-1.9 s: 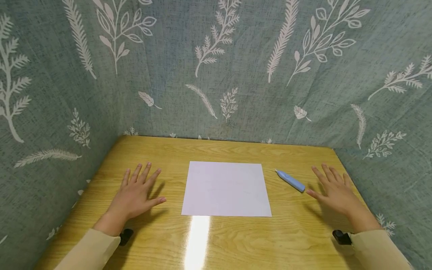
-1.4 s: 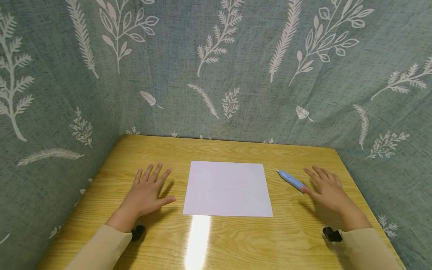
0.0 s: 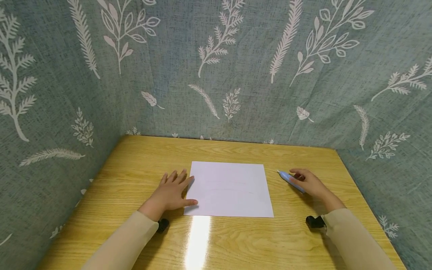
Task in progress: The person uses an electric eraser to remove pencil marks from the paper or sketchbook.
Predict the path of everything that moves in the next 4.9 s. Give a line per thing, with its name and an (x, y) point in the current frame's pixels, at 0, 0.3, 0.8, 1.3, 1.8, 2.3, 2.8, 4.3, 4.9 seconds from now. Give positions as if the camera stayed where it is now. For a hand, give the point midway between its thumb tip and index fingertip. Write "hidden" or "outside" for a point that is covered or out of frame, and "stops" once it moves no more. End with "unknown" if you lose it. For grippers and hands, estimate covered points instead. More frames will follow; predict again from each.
light blue electric eraser: (292, 181) (292, 181) (292, 180) (293, 178) (292, 180) (289, 182) (281, 182) (270, 195) (269, 195)
right hand: (283, 174) (281, 175) (281, 176) (282, 174) (281, 176) (278, 175) (268, 176) (259, 190) (258, 191)

